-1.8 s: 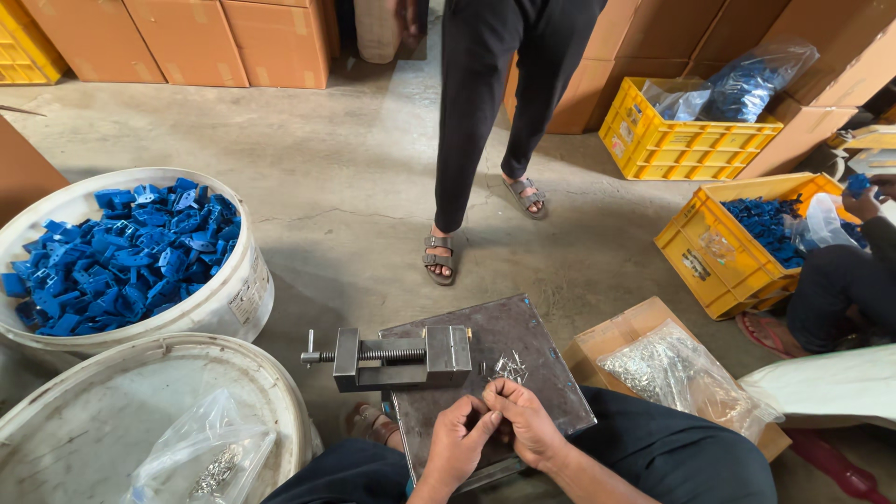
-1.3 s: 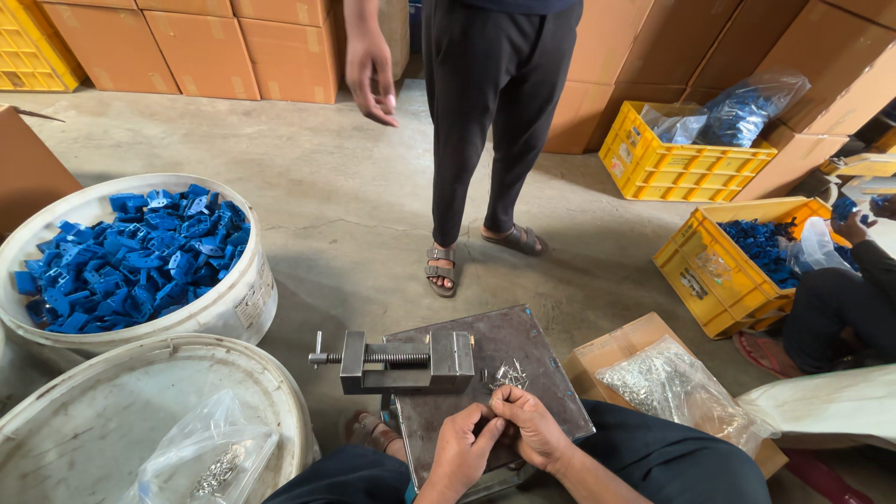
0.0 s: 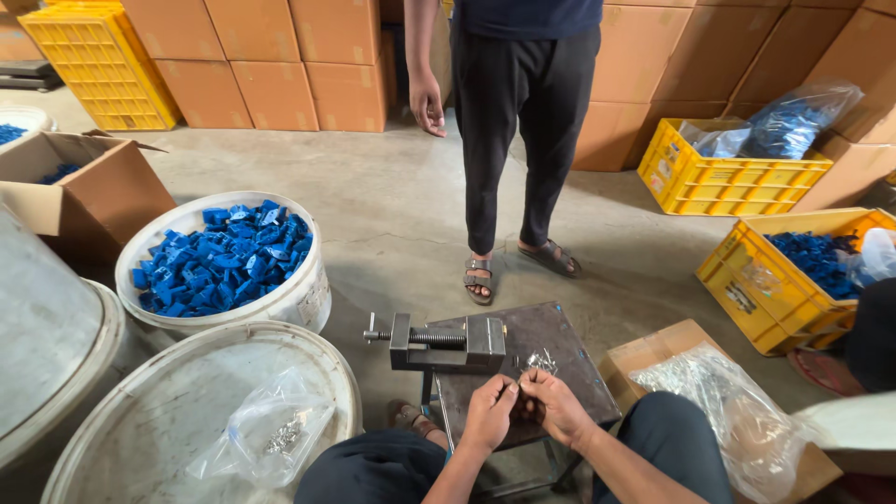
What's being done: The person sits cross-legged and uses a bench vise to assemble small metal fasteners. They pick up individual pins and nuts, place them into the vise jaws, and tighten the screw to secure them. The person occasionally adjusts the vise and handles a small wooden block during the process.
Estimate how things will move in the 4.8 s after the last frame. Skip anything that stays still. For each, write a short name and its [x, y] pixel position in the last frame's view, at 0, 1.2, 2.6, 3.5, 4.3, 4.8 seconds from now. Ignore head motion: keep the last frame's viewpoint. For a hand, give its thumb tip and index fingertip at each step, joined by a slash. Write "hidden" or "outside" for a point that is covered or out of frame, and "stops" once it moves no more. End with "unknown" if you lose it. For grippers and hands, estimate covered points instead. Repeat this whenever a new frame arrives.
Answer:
left hand: [515, 388]/[519, 394] [525, 362]/[516, 346] [511, 369]/[502, 343] [515, 372]/[513, 368] [517, 375]/[527, 388] [505, 370]/[516, 384]
right hand: [523, 382]/[525, 387] [531, 341]/[531, 339] [548, 343]/[549, 339] [542, 371]/[547, 365] [523, 374]/[526, 368] [517, 376]/[519, 368]

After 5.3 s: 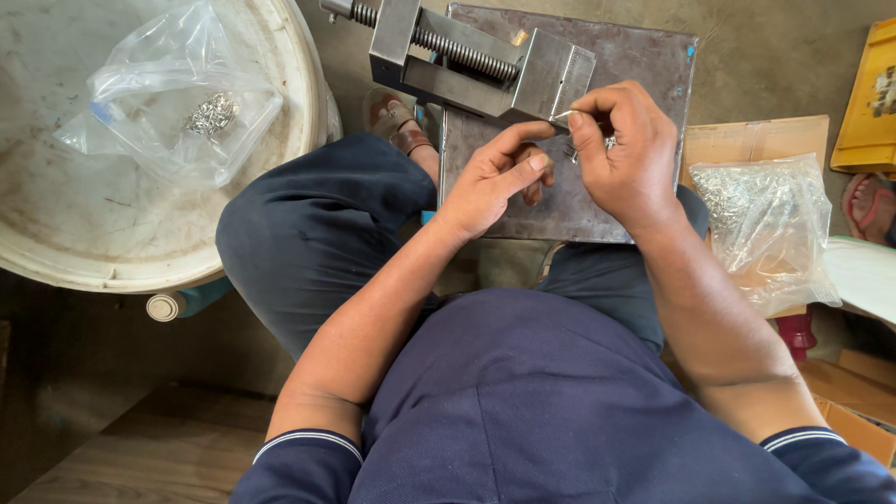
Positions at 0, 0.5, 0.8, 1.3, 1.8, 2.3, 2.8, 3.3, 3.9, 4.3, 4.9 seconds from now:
steel bench vise: [477, 64] [477, 64] [477, 64] [477, 64] [477, 64] [477, 64] [477, 64] [467, 50] [483, 48] [474, 45] [486, 51]
left hand: [539, 159]/[554, 131] [542, 160]/[558, 130] [536, 161]/[550, 127] [524, 158]/[537, 120] [521, 161]/[531, 115] [515, 158]/[528, 113] [520, 161]/[533, 114] [523, 148]/[513, 109] [533, 111]/[500, 77] [531, 105]/[498, 73] outside
right hand: [576, 114]/[586, 110] [570, 113]/[579, 108] [586, 119]/[591, 113] [556, 132]/[559, 100] [572, 154]/[583, 123] [539, 147]/[547, 104] [543, 140]/[551, 106] [569, 151]/[577, 119] [562, 187]/[566, 158] [554, 185]/[559, 158] [562, 185]/[567, 163]

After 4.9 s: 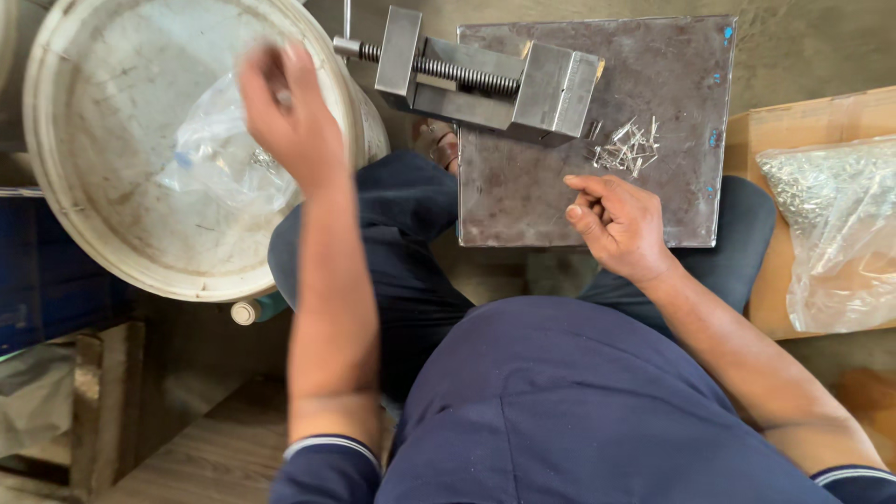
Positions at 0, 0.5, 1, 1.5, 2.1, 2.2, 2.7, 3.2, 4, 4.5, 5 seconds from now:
left hand: [295, 48]/[289, 43] [359, 20]/[368, 21] [367, 77]/[356, 30] [337, 30]/[351, 54] [363, 32]/[352, 7] [366, 34]/[350, 3] [367, 29]/[365, 25] [375, 22]/[373, 42] [374, 23]/[369, 52] [370, 15]/[364, 62] [371, 18]/[369, 67]
right hand: [568, 205]/[572, 183] [577, 193]/[593, 151] [563, 149]/[608, 39] [565, 152]/[604, 46] [560, 155]/[598, 47] [562, 155]/[600, 48] [563, 151]/[595, 92] [558, 149]/[587, 100] [556, 146]/[581, 98] stops

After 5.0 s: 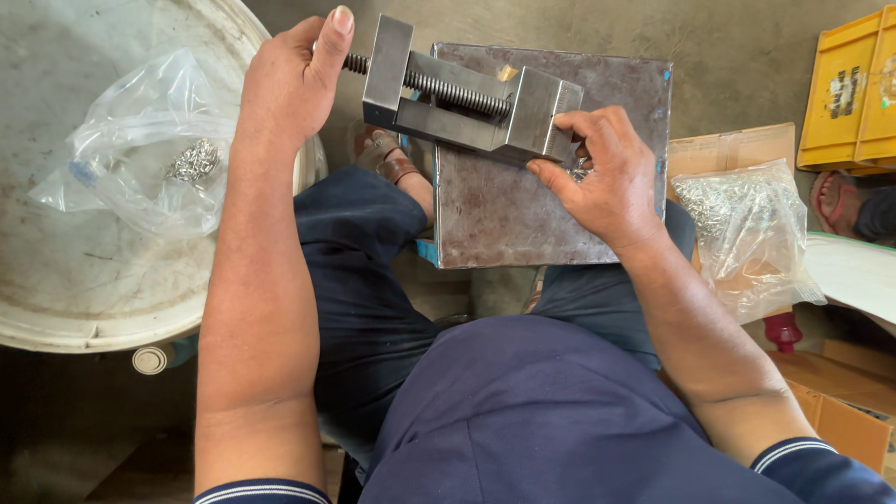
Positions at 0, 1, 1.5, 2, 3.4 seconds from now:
left hand: [344, 13]/[330, 66] [344, 23]/[333, 63] [336, 39]/[326, 53] [338, 36]/[335, 65] [326, 60]/[327, 67]

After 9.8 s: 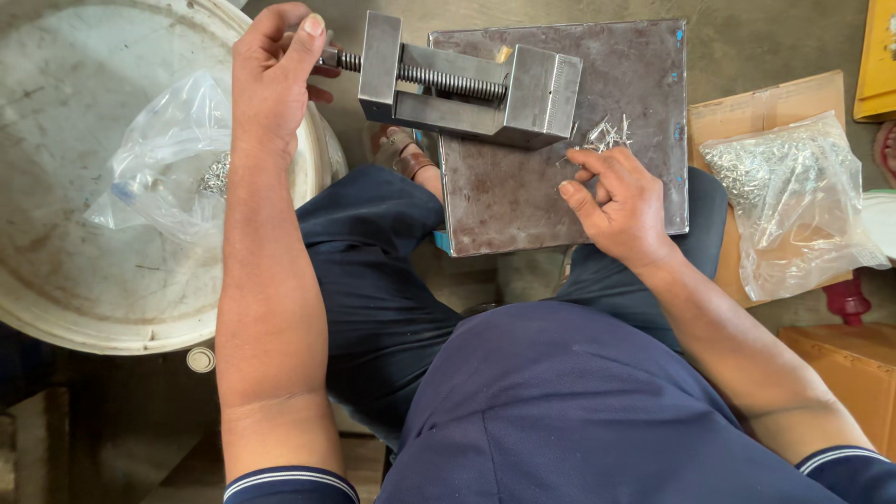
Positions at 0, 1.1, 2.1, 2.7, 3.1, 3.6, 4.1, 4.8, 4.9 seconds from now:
steel bench vise: [465, 90] [472, 74] [459, 91] [461, 81] [443, 62] stops
brass-colored block: [504, 55] [504, 55] [504, 55] [504, 55] [551, 41] [679, 59] [579, 65] [597, 46] [579, 41]
left hand: [316, 21]/[320, 22] [333, 50]/[316, 18] outside/[312, 56] [313, 17]/outside [512, 143]/[533, 29] [505, 137]/[527, 48] [503, 140]/[524, 52] [503, 140]/[524, 47] [508, 138]/[524, 43]
right hand: [564, 187]/[573, 155] outside/[557, 457] [469, 159]/[472, 21] [567, 25]/outside [573, 59]/[557, 35] outside/[710, 7] outside/[595, 41] outside/[599, 40] outside/[586, 34]

